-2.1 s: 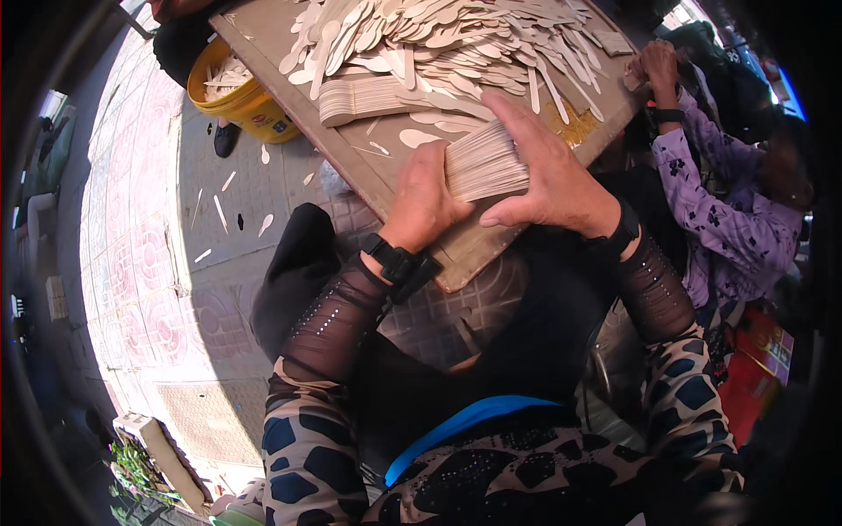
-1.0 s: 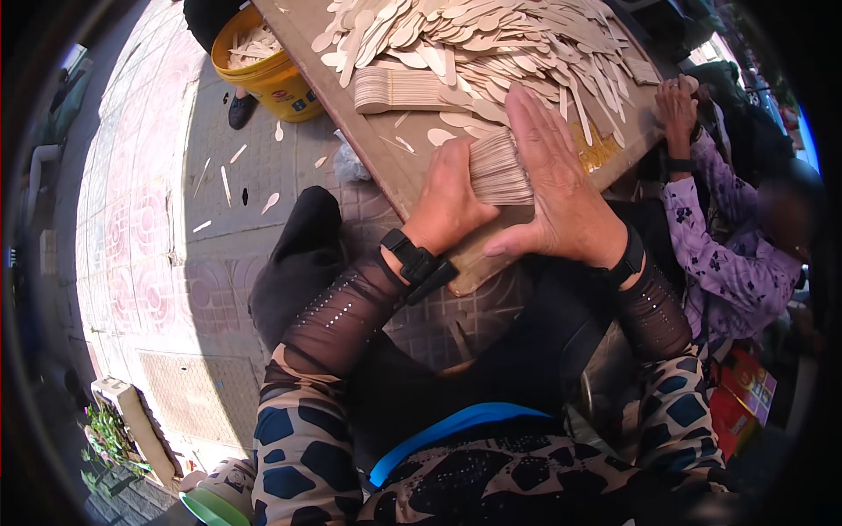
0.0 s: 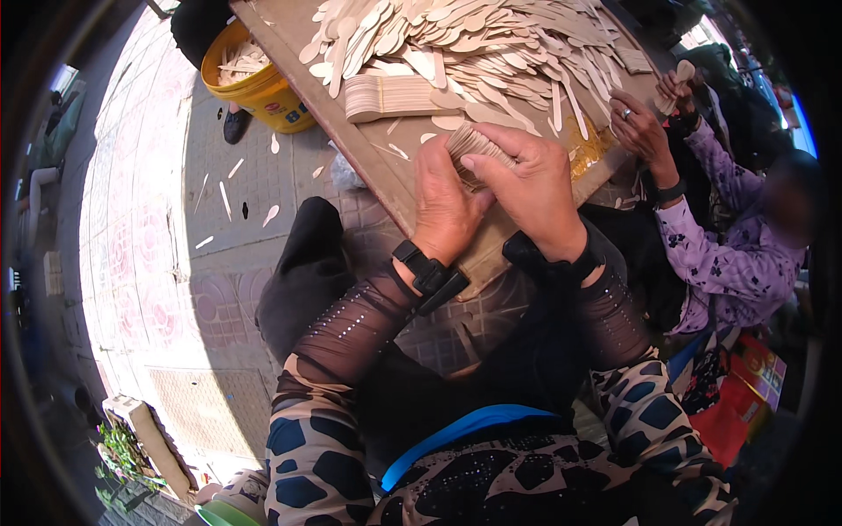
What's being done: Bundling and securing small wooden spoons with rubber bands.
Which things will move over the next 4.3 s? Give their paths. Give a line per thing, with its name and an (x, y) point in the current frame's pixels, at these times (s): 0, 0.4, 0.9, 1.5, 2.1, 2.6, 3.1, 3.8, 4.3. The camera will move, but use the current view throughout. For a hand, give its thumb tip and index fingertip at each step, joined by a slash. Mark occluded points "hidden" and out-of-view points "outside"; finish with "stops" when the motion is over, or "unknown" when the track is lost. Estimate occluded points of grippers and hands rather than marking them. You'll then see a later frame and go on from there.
rubber-banded bundle of wooden spoons: (476, 150) (476, 139) (476, 140) (483, 135) (454, 111) (481, 150) (497, 176) (490, 158) (476, 180)
left hand: (488, 186)/(459, 138) (484, 174)/(448, 126) (484, 173)/(448, 123) (487, 174)/(455, 123) (478, 152)/(430, 108) (499, 190)/(466, 131) (513, 222)/(497, 159) (472, 171)/(473, 150) (410, 146)/(395, 137)
right hand: (474, 163)/(477, 129) (486, 157)/(504, 121) (488, 159)/(496, 140) (479, 123)/(484, 99) (512, 137)/(519, 119) (506, 162)/(500, 110) (497, 216)/(482, 135) (491, 173)/(488, 137) (486, 172)/(476, 169)

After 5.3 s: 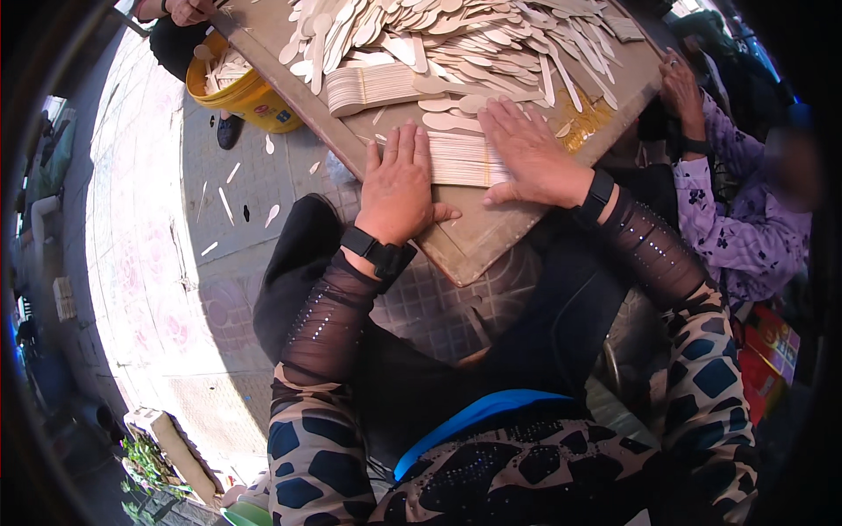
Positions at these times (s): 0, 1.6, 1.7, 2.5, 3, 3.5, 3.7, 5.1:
rubber-banded bundle of wooden spoons: (463, 159) (475, 162) (476, 162) (478, 162) (481, 155) (477, 134) (474, 143) (458, 161)
left hand: (451, 210)/(420, 129) (471, 195)/(458, 130) (472, 195)/(458, 130) (482, 216)/(467, 145) (468, 187)/(465, 130) (486, 170)/(453, 114) (495, 171)/(455, 115) (418, 184)/(406, 114)
right hand: (487, 200)/(484, 116) (463, 224)/(498, 143) (467, 225)/(498, 144) (477, 230)/(499, 152) (513, 178)/(491, 130) (480, 151)/(449, 97) (482, 162)/(445, 99) (506, 178)/(496, 148)

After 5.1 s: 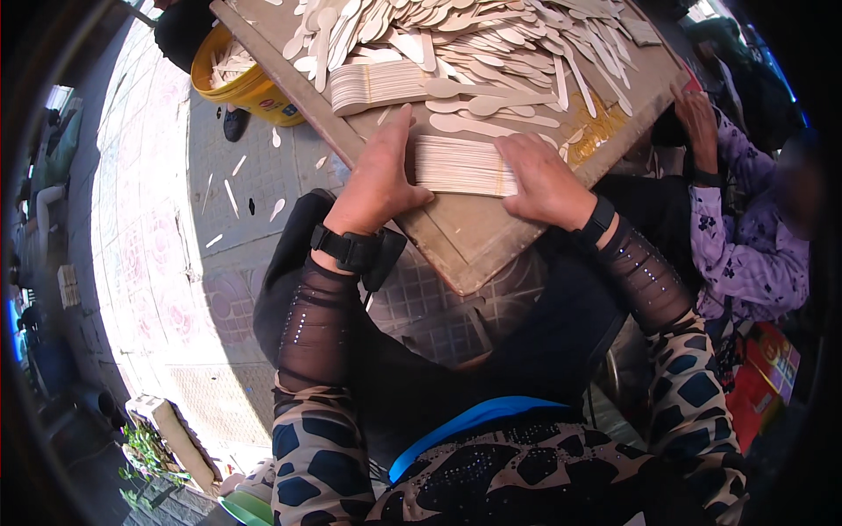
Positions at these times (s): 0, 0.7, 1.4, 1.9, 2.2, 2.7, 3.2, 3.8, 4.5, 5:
rubber-banded bundle of wooden spoons: (464, 166) (471, 165) (504, 158) (511, 147) stops
rubber-banded bundle of wooden spoons: (380, 85) (378, 85) (388, 151) (352, 106) (405, 155) (401, 154) (402, 155) (404, 150) stops
left hand: (422, 188)/(411, 115) (394, 132)/(379, 77) (361, 167)/(367, 130) (337, 147)/(322, 96) (375, 179)/(385, 130) (425, 178)/(437, 126) stops
right hand: (514, 185)/(504, 153) (452, 178)/(451, 154) (490, 171)/(486, 140) (495, 157)/(492, 135) (496, 166)/(487, 145) (490, 173)/(480, 137) (491, 170)/(485, 140) stops

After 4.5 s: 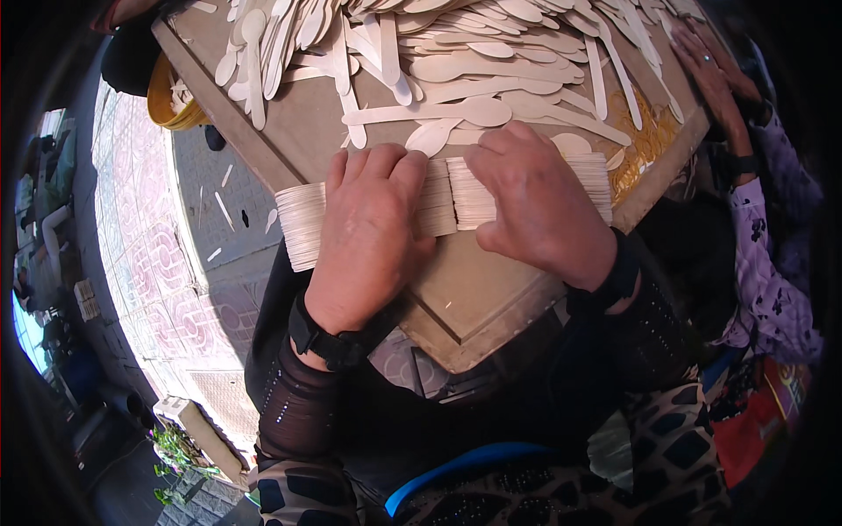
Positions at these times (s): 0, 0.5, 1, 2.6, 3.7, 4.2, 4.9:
rubber-banded bundle of wooden spoons: (526, 192) (525, 192) (528, 189) (537, 195) (477, 247) (506, 210) (441, 219)
rubber-banded bundle of wooden spoons: (368, 210) (368, 211) (367, 210) (371, 211) (320, 107) stops
left hand: (416, 233)/(424, 163) (413, 233)/(424, 163) (416, 233)/(424, 161) (410, 234)/(428, 163) (357, 117)/(339, 48) (518, 287)/(494, 138) (441, 227)/(459, 163)
right hand: (491, 213)/(489, 186) (490, 216)/(485, 184) (489, 213)/(490, 185) (489, 215)/(484, 186) (461, 274)/(450, 167) (487, 212)/(454, 113) (549, 100)/(544, 96)

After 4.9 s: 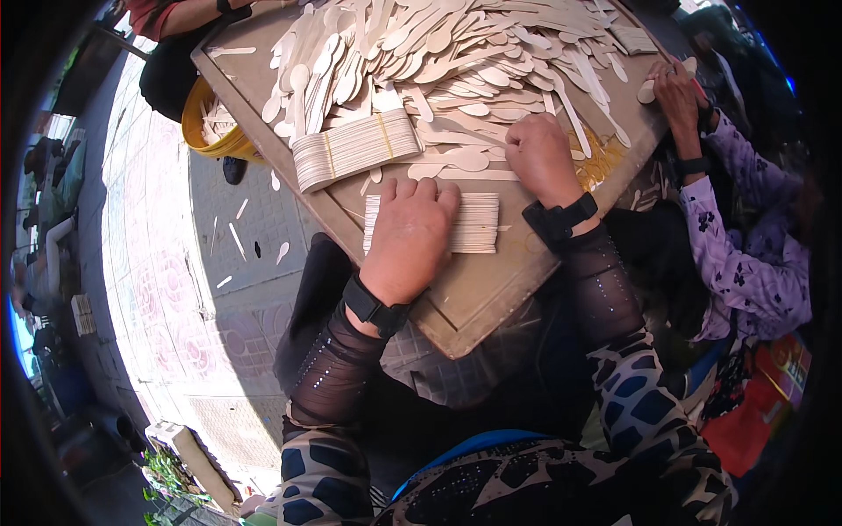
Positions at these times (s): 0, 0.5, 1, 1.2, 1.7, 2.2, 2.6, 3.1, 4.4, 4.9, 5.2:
rubber-banded bundle of wooden spoons: (441, 222) (451, 223) (451, 223) (451, 223) (451, 223) (451, 223) (451, 223) (452, 221) (543, 525) (537, 496) (536, 490)
small wooden spoon: (484, 135) (413, 188) (408, 197) (408, 192) (420, 191) (471, 206) (466, 219) (524, 201) (629, 463) (584, 481) (565, 508)
small wooden spoon: hidden hidden (493, 127) (475, 137) (482, 186) (475, 203) (470, 219) (525, 203) (629, 463) (584, 481) (565, 508)
left hand: (439, 240)/(452, 192) (422, 170)/(439, 167) (404, 172)/(424, 164) (403, 171)/(425, 161) (418, 179)/(434, 174) (487, 243)/(494, 223) (491, 248)/(498, 247) (419, 248)/(413, 173) (492, 488)/(533, 401) (517, 431)/(537, 396) (517, 421)/(530, 396)
right hand: (517, 144)/(513, 141) (469, 207)/(469, 207) (531, 149)/(530, 151) (525, 140)/(522, 142) (508, 183)/(498, 174) (469, 208)/(461, 195) (481, 234)/(459, 208) (552, 185)/(547, 173) (661, 455)/(662, 452) (606, 466)/(606, 459) (580, 497)/(578, 492)

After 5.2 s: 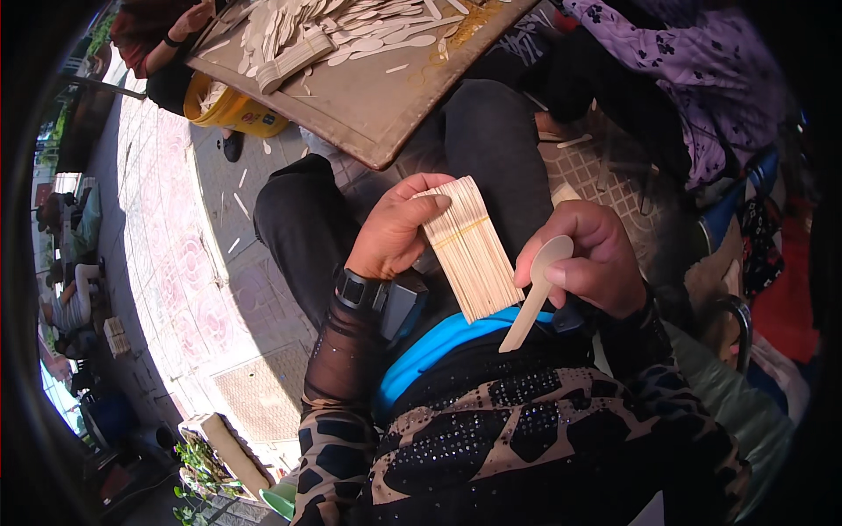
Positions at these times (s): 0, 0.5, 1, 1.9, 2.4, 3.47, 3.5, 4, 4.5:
rubber-banded bundle of wooden spoons: (470, 249) (480, 250) (494, 256) (495, 259) (499, 259) stops
small wooden spoon: (537, 292) (533, 296) (569, 193) (532, 228) (621, 143) (575, 125) (573, 124) (531, 108) (533, 95)
small wooden spoon: (537, 292) (533, 296) (569, 193) (532, 228) (621, 143) (575, 125) (573, 124) (531, 108) (533, 95)
left hand: (445, 198)/(458, 179) (474, 218)/(468, 188) (483, 232)/(484, 203) (481, 239)/(484, 212) (483, 244)/(484, 218) (491, 231)/(480, 208) stops
right hand: (552, 266)/(542, 253) (550, 291)/(528, 281) (553, 195)/(549, 187) (529, 230)/(510, 216) (594, 142)/(579, 136) (583, 40)/(562, 96) (576, 41)/(554, 96) (482, 36)/(488, 92) (476, 56)/(495, 108)

